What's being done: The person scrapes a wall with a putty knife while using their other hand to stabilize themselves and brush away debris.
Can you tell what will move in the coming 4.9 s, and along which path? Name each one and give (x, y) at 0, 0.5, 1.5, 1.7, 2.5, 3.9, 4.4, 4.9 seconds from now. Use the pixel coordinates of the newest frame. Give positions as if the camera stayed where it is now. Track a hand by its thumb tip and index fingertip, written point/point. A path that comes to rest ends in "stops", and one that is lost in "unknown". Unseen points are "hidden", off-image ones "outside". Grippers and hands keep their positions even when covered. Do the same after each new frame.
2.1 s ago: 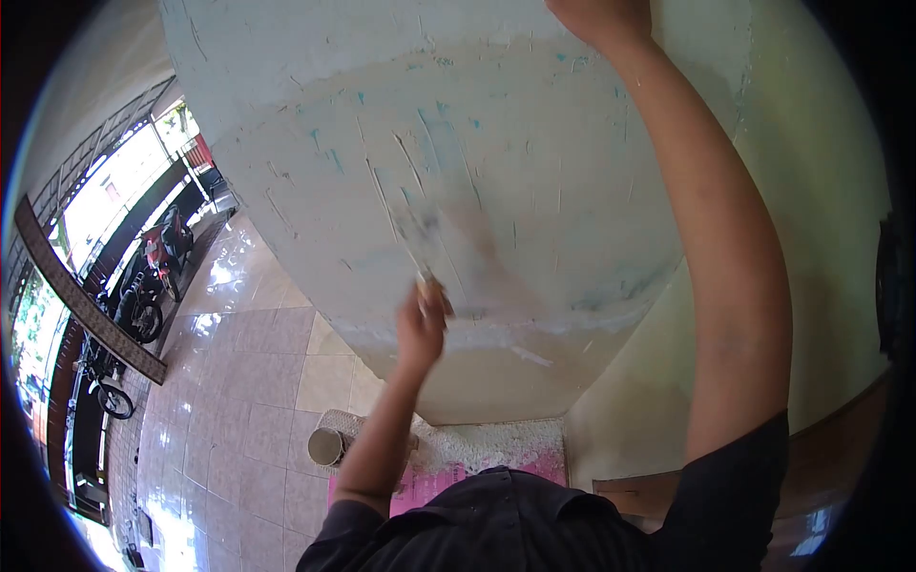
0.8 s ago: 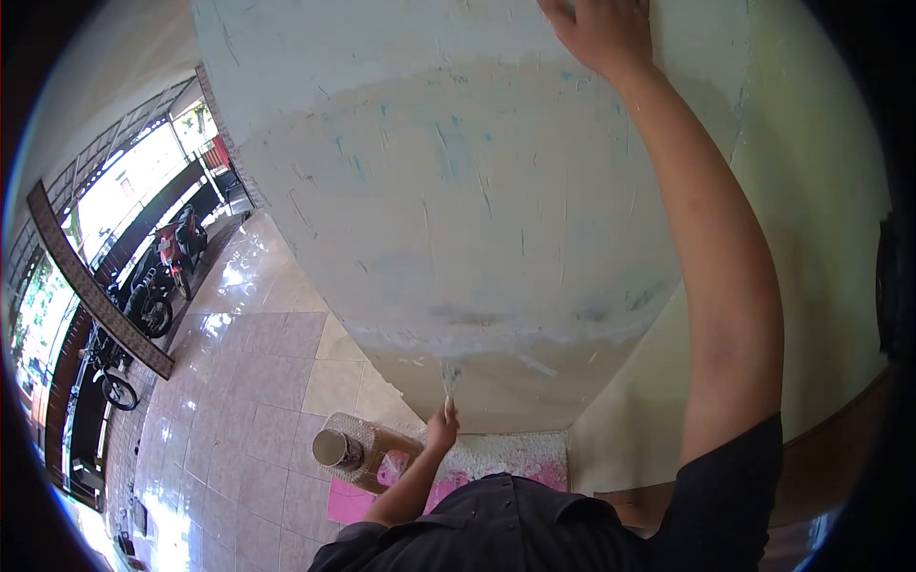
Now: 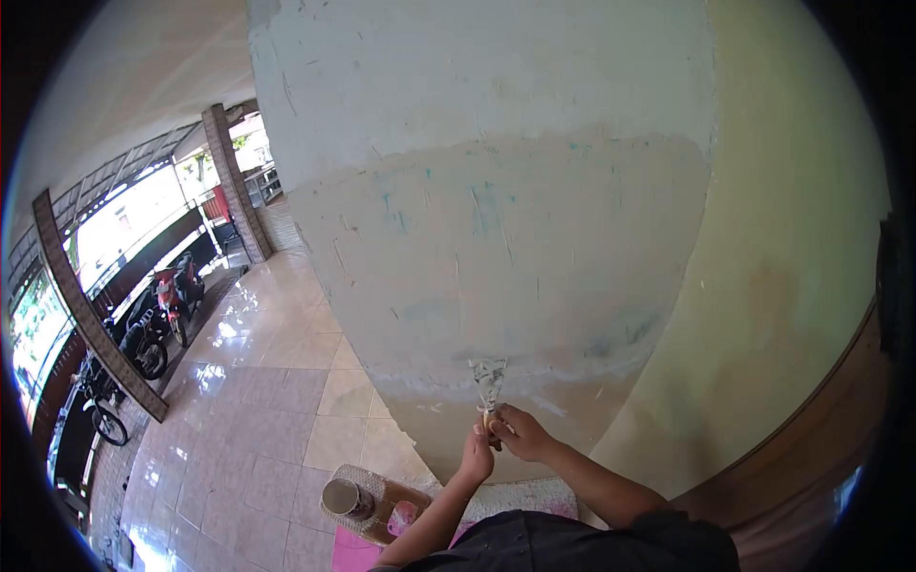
putty knife with wooden handle: (488, 392) (542, 382) (512, 241) (503, 189) (529, 310) (550, 410) (520, 350) (489, 315)
left hand: (475, 424)/(498, 421) (396, 356)/(391, 360) (391, 102)/(381, 62) (390, 102)/(383, 64) (395, 104)/(388, 63) (394, 106)/(389, 65) (397, 109)/(391, 66) (391, 108)/(376, 66)
right hand: (490, 425)/(486, 417) (538, 411)/(531, 407) (525, 290)/(536, 262) (512, 246)/(523, 216) (523, 346)/(534, 326) (543, 436)/(555, 423) (516, 377)/(526, 362) (487, 359)/(497, 341)

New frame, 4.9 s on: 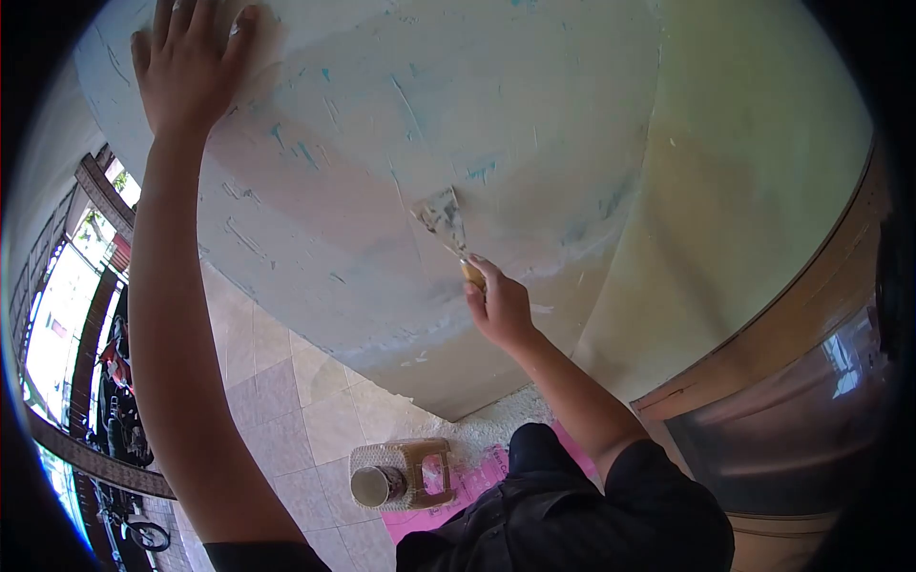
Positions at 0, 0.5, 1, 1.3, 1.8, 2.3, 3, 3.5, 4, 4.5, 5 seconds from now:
putty knife with wooden handle: (452, 237) (495, 277) (515, 309) (521, 187) (564, 302) (599, 285) (555, 293) (571, 153) (566, 235) (572, 303) (534, 143)
right hand: (470, 291)/(473, 264) (502, 316)/(504, 296) (520, 336)/(525, 318) (529, 240)/(537, 219) (567, 331)/(575, 316) (605, 307)/(605, 310) (556, 313)/(562, 311) (585, 191)/(588, 188) (574, 267)/(580, 265) (580, 320)/(583, 324) (552, 181)/(556, 186)

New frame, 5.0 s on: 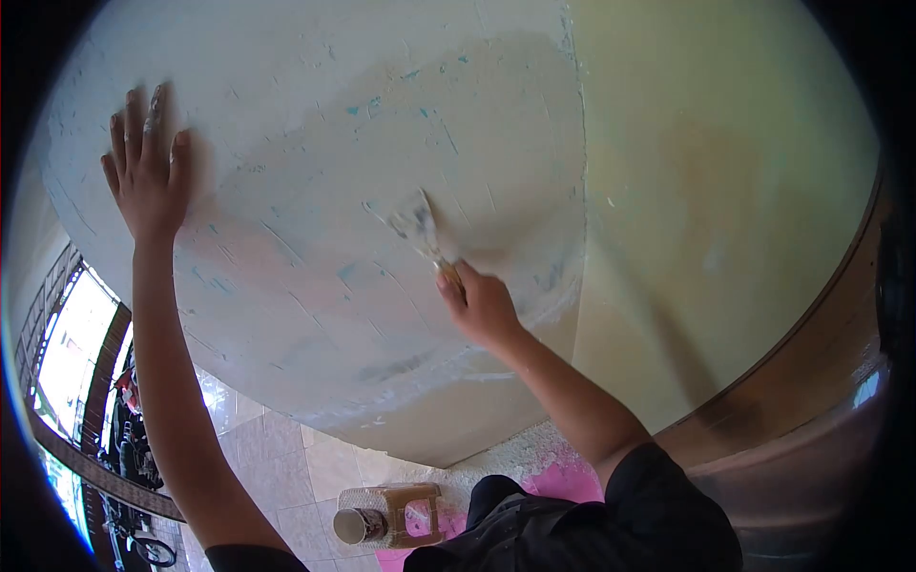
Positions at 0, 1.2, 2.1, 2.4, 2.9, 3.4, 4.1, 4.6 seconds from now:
putty knife with wooden handle: (425, 240) (476, 387) (414, 271) (500, 392) (471, 321) (500, 286) (502, 356) (531, 337)
right hand: (441, 281)/(456, 280) (493, 409)/(501, 408) (439, 315)/(448, 309) (511, 407)/(519, 406) (478, 345)/(487, 344) (504, 315)/(518, 315) (507, 378)/(517, 379) (533, 357)/(542, 356)

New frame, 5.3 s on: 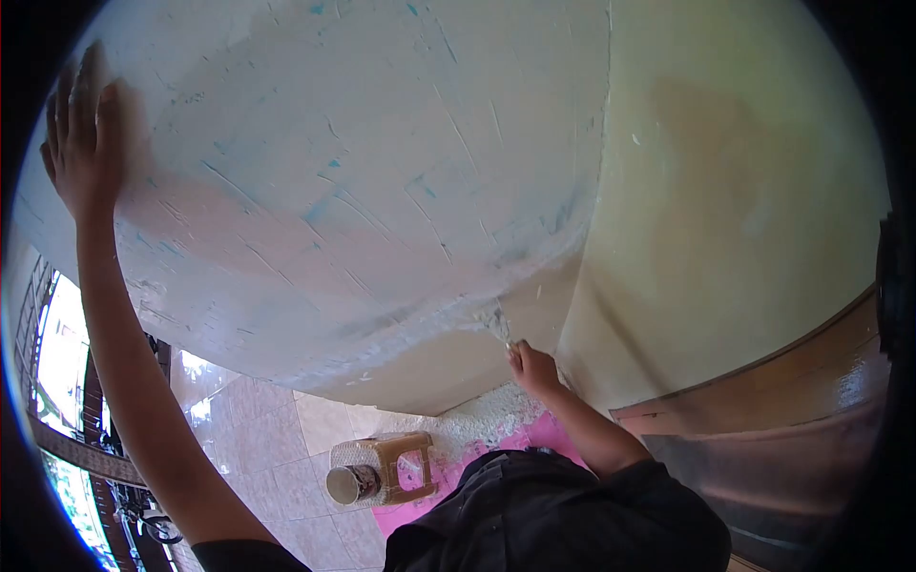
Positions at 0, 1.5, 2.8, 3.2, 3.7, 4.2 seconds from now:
putty knife with wooden handle: (501, 330) (543, 320) (536, 281) (563, 255) (537, 266) (543, 200)
right hand: (507, 354)/(517, 349) (548, 345)/(554, 341) (536, 306)/(548, 301) (567, 283)/(575, 276) (536, 292)/(546, 283) (542, 227)/(555, 220)

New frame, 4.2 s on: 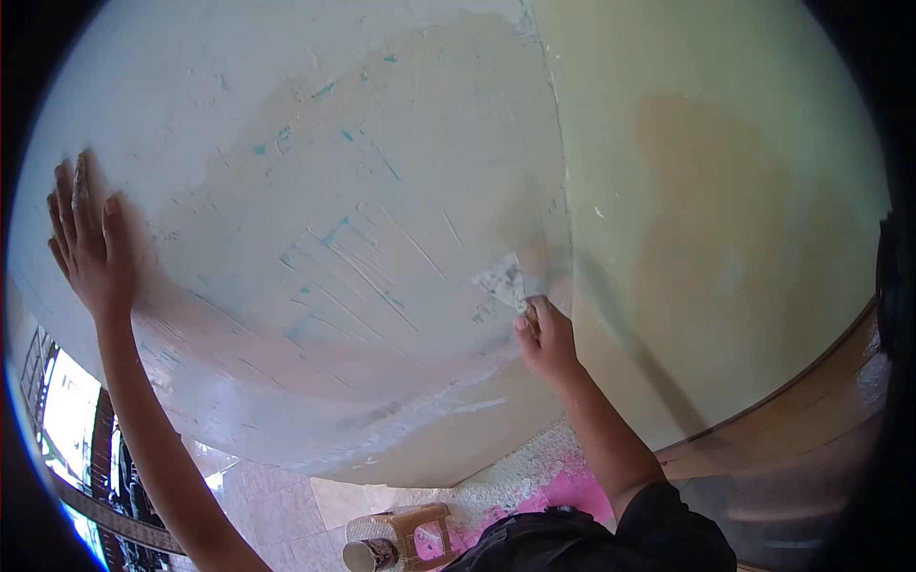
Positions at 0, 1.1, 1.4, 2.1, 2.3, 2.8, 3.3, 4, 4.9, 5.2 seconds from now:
putty knife with wooden handle: (512, 290) (539, 349) (517, 347) (540, 379) (522, 302) (543, 357) (491, 327) (542, 356) (519, 329) (382, 213)
right hand: (514, 318)/(527, 307) (542, 375)/(551, 374) (521, 370)/(532, 366) (544, 400)/(553, 400) (525, 334)/(535, 323) (547, 383)/(553, 374) (501, 361)/(508, 338) (549, 381)/(557, 373) (520, 363)/(528, 353) (411, 269)/(428, 254)

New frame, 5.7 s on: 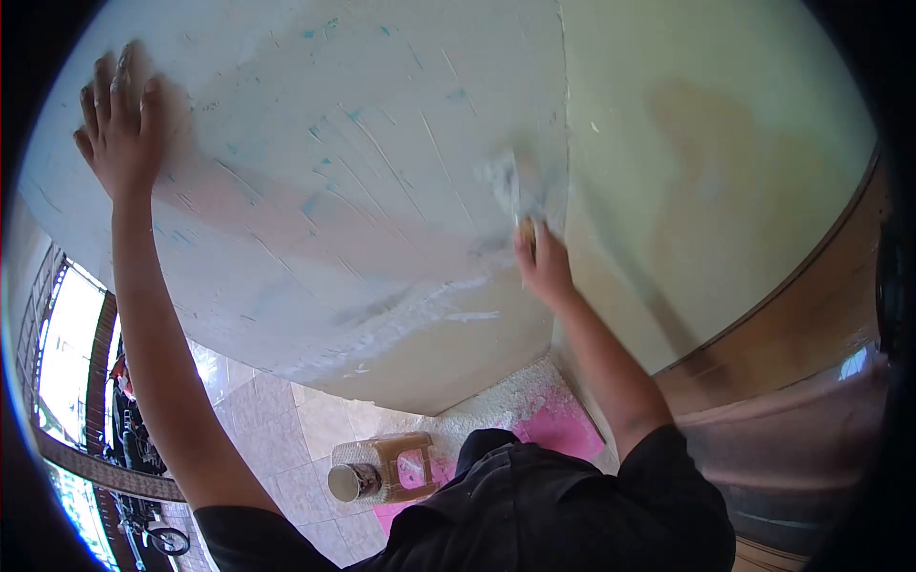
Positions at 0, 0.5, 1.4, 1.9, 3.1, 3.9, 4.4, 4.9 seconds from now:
putty knife with wooden handle: (512, 200) (527, 289) (513, 175) (526, 300) (523, 302) (523, 253) (533, 229) (534, 224)
left hand: (155, 81)/(127, 47) (347, 330)/(322, 294) (390, 379)/(364, 350) (393, 394)/(366, 367) (435, 366)/(410, 335) (468, 335)/(453, 301) (462, 329)/(452, 299) (462, 328)/(451, 300)
right hand: (517, 238)/(524, 226) (536, 302)/(544, 295) (524, 219)/(534, 195) (532, 325)/(538, 308) (532, 330)/(537, 315) (533, 283)/(539, 269) (536, 257)/(542, 249) (539, 248)/(545, 245)

